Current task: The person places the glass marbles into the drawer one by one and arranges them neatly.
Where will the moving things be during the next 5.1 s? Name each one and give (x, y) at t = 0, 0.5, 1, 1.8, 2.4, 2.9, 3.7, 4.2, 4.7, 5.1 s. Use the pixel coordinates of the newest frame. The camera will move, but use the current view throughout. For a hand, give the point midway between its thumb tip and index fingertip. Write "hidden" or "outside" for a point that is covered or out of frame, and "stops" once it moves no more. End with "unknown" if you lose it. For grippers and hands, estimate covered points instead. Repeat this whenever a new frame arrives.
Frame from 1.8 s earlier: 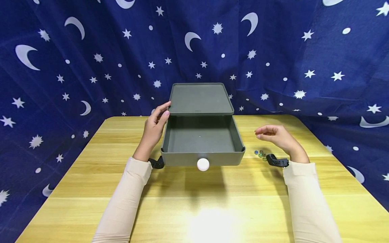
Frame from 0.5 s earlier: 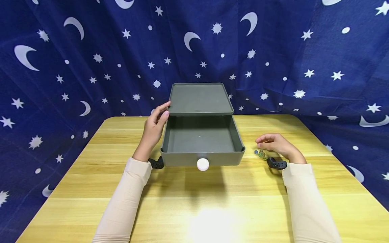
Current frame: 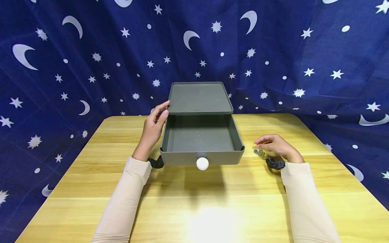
blue glass marble: (255, 151) (255, 151) (255, 151) (256, 150) (257, 140) (257, 137) (256, 134) (256, 133) (255, 131) (254, 128)
right hand: (262, 147) (261, 150) (260, 151) (261, 150) (262, 141) (263, 138) (262, 135) (261, 135) (261, 132) (260, 130)

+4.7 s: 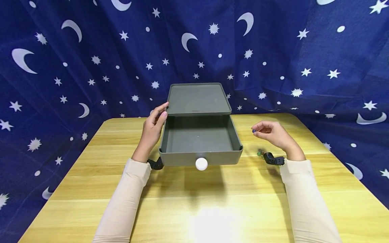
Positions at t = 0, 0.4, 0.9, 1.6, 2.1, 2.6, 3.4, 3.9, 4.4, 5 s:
blue glass marble: (253, 131) (253, 129) (251, 128) (250, 127) (249, 126) (245, 126) (243, 126) (238, 128) (233, 129) (228, 130)
right hand: (259, 132) (259, 130) (257, 129) (256, 128) (254, 128) (251, 128) (248, 128) (244, 130) (239, 131) (233, 132)

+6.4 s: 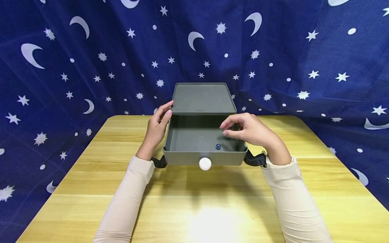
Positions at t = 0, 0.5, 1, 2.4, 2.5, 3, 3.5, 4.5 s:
right hand: (226, 132) (229, 131) (240, 128) (265, 129) (265, 130) (268, 132) (271, 133) (270, 144)

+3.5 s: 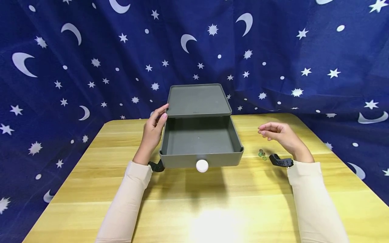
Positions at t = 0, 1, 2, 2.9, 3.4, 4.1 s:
amber glass marble: (261, 151) (261, 151) (261, 151) (258, 150) (258, 148) (260, 142)
right hand: (267, 132) (266, 142) (265, 148) (262, 150) (263, 148) (266, 141)

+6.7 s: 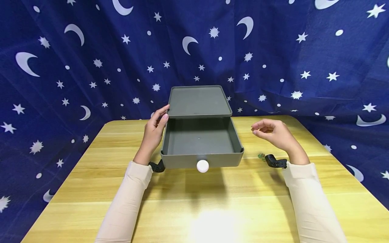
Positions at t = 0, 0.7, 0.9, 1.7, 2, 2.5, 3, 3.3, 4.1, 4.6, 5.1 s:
amber glass marble: (253, 129) (251, 128) (249, 127) (244, 127) (242, 127) (237, 128) (232, 129) (230, 129) (223, 132) (222, 145) hidden
right hand: (259, 131) (257, 129) (256, 128) (250, 130) (248, 129) (243, 130) (238, 131) (235, 130) (227, 132) stops

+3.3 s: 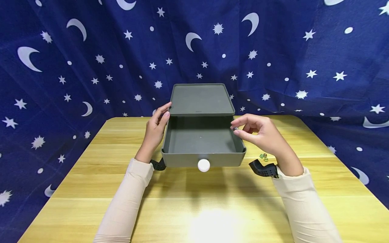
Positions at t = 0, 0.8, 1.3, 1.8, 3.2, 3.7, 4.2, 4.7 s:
amber glass marble: (233, 128) (225, 131) (224, 145) hidden hidden hidden hidden hidden
right hand: (238, 130) (230, 131) (228, 131) (229, 129) (252, 128) (262, 126) (268, 132) (270, 135)

